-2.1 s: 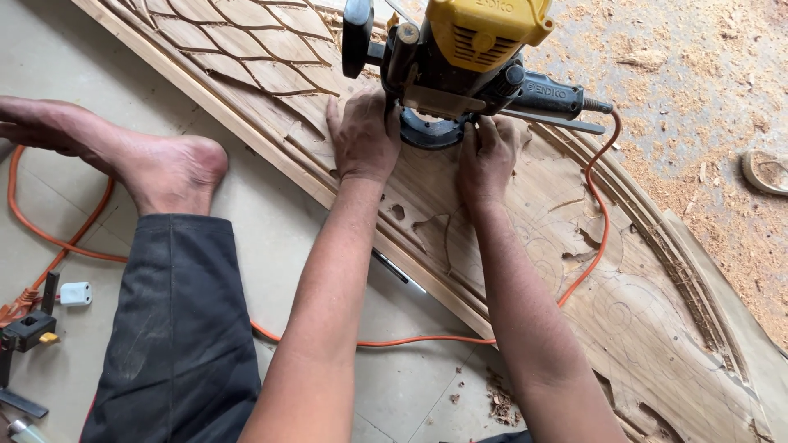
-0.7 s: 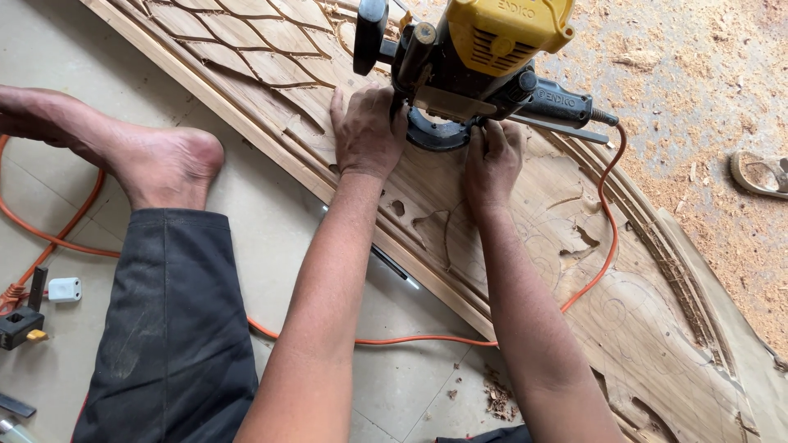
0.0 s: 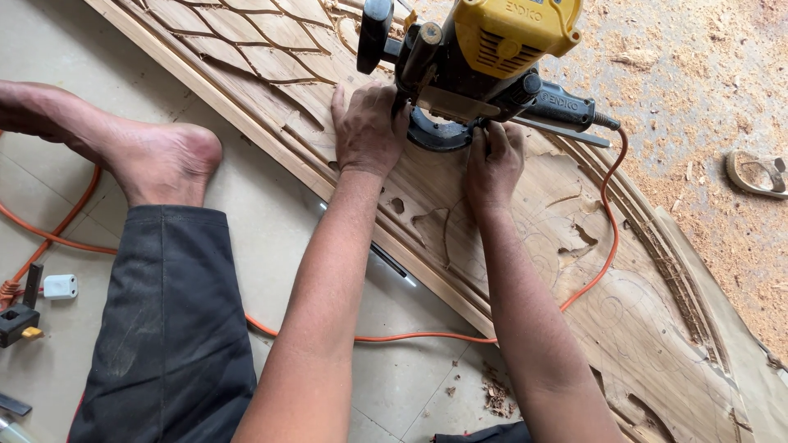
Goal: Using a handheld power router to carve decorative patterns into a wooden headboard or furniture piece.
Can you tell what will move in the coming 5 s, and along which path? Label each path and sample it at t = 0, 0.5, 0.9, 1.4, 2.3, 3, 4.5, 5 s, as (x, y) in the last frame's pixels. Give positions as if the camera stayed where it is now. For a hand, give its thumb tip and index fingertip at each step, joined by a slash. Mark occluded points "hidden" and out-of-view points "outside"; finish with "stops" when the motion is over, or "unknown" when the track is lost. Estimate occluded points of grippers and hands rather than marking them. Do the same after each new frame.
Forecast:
yellow and black power router: (477, 68) (478, 69) (480, 69) (481, 70) (487, 73) (489, 74) (493, 80) (494, 82)
left hand: (405, 103)/(394, 91) (406, 104)/(397, 94) (408, 105)/(397, 94) (408, 104)/(399, 95) (411, 106)/(403, 96) (412, 105)/(404, 99) (412, 106)/(407, 104) (413, 107)/(408, 106)
right hand: (478, 130)/(483, 121) (480, 132)/(484, 122) (480, 133)/(483, 126) (480, 134)/(484, 129) (481, 138)/(485, 134) (481, 140)/(485, 137) (482, 148)/(485, 144) (482, 151)/(486, 147)

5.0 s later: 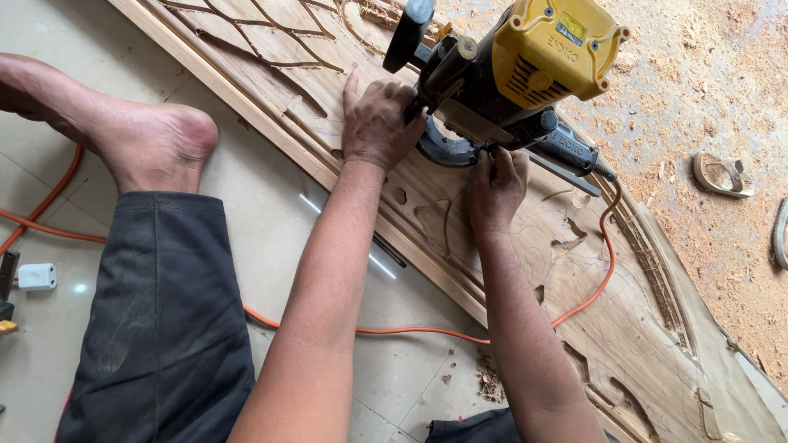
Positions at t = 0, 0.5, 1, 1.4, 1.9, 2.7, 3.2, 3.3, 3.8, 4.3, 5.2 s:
yellow and black power router: (502, 87) (503, 87) (503, 89) (504, 89) (502, 70) (502, 86) (501, 86) (502, 86) (502, 88) stops

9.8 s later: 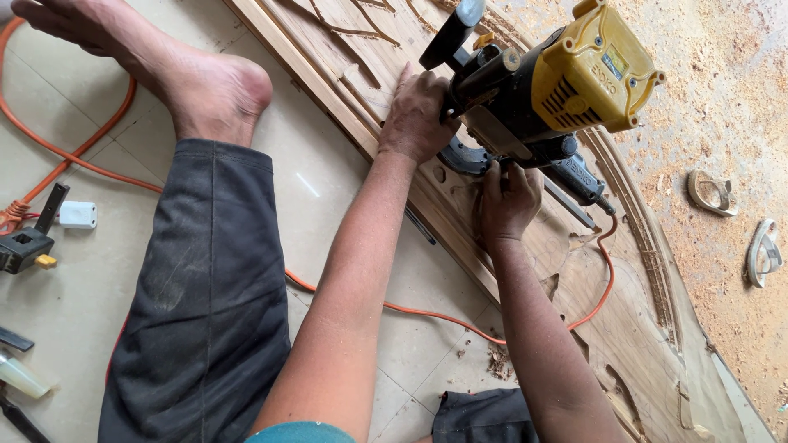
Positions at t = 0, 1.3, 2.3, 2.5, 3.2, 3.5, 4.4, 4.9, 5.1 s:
yellow and black power router: (529, 98) (546, 86) (553, 100) (553, 89) (562, 96) stops
left hand: (454, 112)/(451, 95) (466, 106)/(463, 87) (478, 106)/(477, 90) (479, 108)/(479, 90) (488, 107)/(486, 90) stops
right hand: (495, 163)/(497, 169) (513, 151)/(521, 152) (596, 154)/(606, 139) (601, 151)/(609, 137) (612, 150)/(623, 122) (583, 179)/(610, 168) (532, 157)/(538, 156) stops

